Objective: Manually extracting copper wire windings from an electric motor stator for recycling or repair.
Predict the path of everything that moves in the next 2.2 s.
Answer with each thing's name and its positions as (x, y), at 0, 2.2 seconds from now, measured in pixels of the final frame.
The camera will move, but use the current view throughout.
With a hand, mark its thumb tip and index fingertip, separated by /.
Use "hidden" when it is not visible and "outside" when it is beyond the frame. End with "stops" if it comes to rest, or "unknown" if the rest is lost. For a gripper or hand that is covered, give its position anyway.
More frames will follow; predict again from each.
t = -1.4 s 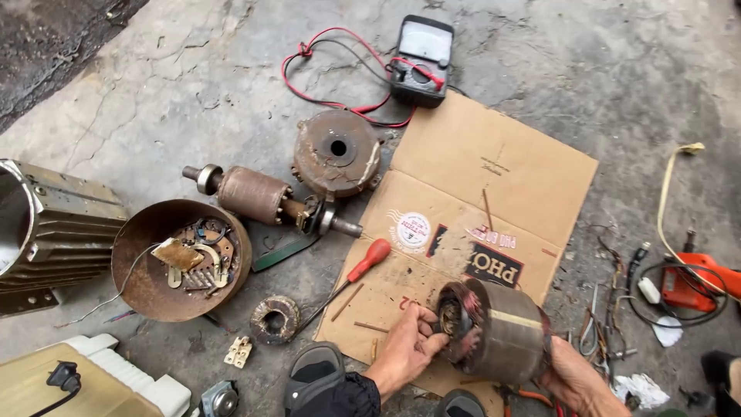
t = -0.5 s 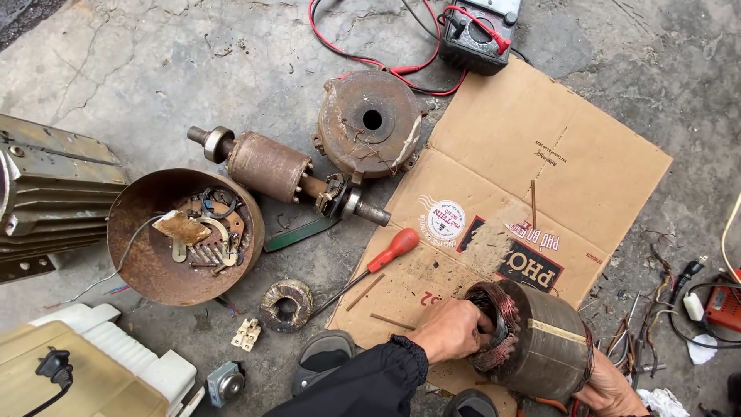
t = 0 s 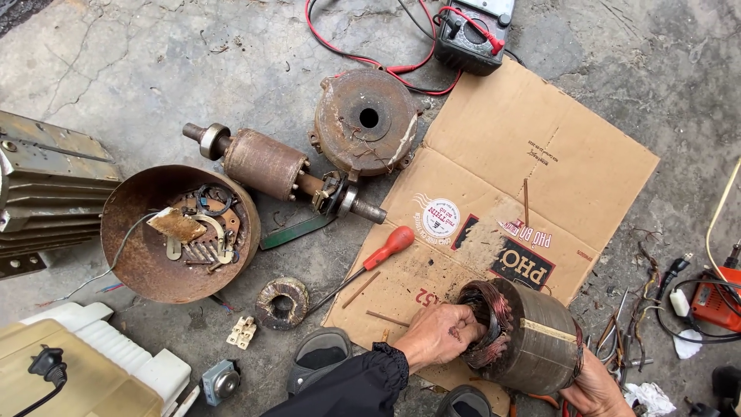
motor stator with copper windings: (522, 337) (515, 351)
left hand: (474, 330)/(465, 339) (448, 339)/(455, 315)

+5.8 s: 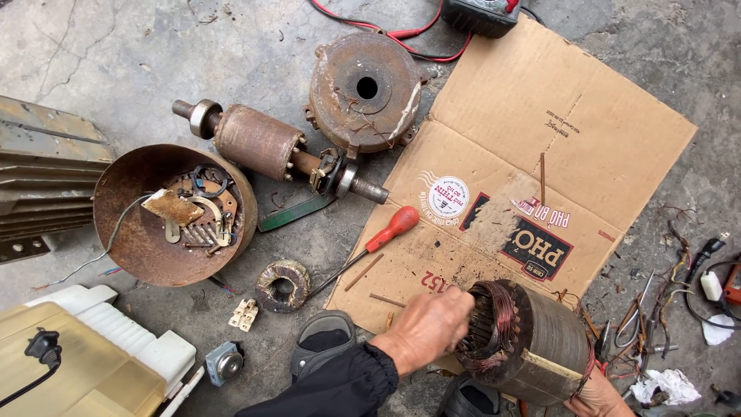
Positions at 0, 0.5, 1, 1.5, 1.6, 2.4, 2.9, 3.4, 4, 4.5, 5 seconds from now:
motor stator with copper windings: (527, 342) (524, 341) (531, 336) (538, 320) (538, 317) (534, 320) (529, 323) (511, 344) (491, 327) (515, 347) (515, 341)
left hand: (458, 319)/(460, 318) (458, 319)/(458, 316) (468, 302)/(469, 296) (470, 291)/(468, 294) (470, 289)/(467, 292) (475, 306)/(471, 306) (470, 305)/(474, 303) (473, 324)/(478, 326) (448, 311)/(444, 324) (436, 314)/(450, 325) (475, 329)/(474, 343)

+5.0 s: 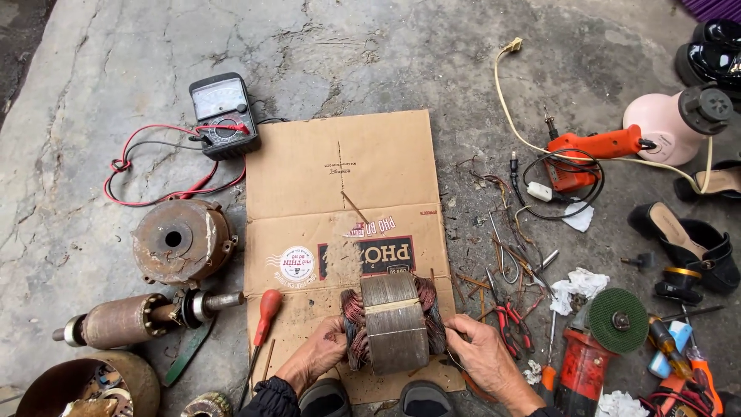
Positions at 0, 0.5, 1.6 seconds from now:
left hand: (360, 333)/(363, 344) (360, 336)/(363, 348) (358, 318)/(370, 323)
right hand: (448, 335)/(442, 338) (444, 307)/(443, 327) (426, 319)/(425, 323)

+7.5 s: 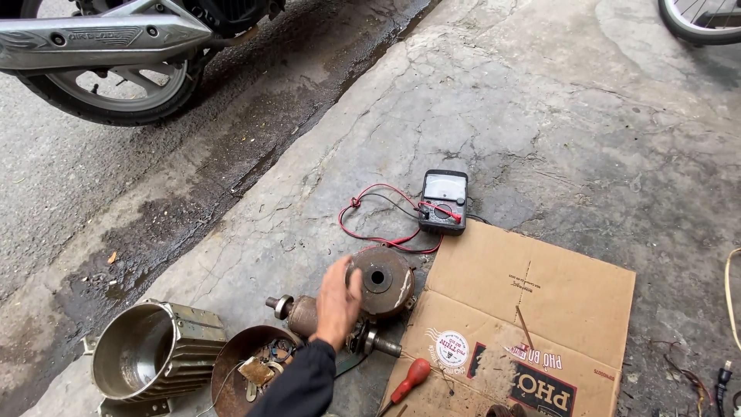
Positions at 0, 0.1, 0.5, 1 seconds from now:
rusty motor end cap with center hole: (381, 281) (381, 281) (384, 283) (449, 317)
left hand: (362, 276)/(351, 256) (352, 262)/(342, 254) (367, 265)/(357, 259) (439, 339)/(441, 309)

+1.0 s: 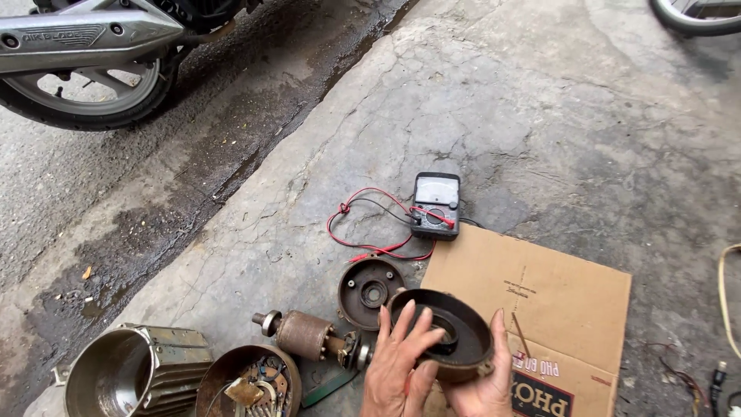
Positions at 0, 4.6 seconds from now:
left hand: (431, 361)/(432, 327) outside
right hand: (500, 317)/(456, 308) outside

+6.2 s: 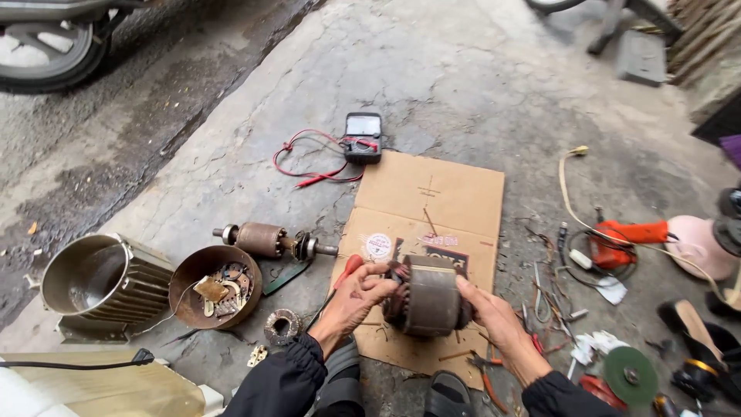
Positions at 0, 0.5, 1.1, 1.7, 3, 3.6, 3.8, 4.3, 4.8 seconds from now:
motor stator with copper windings: (428, 295) (414, 278) (422, 283) (425, 285) (435, 278) (432, 278) stops
left hand: (390, 286)/(389, 270) (375, 264)/(386, 280) (378, 213)/(392, 227) (379, 281)/(380, 286) (383, 275)/(384, 271) (374, 279)/(379, 269) (373, 281)/(378, 270) (375, 289)/(378, 280) (380, 282)/(382, 283)
right hand: (468, 286)/(455, 292) (441, 259)/(432, 272) (460, 274)/(447, 263) (463, 272)/(448, 262) (471, 249)/(461, 253) (472, 253)/(458, 256) stops

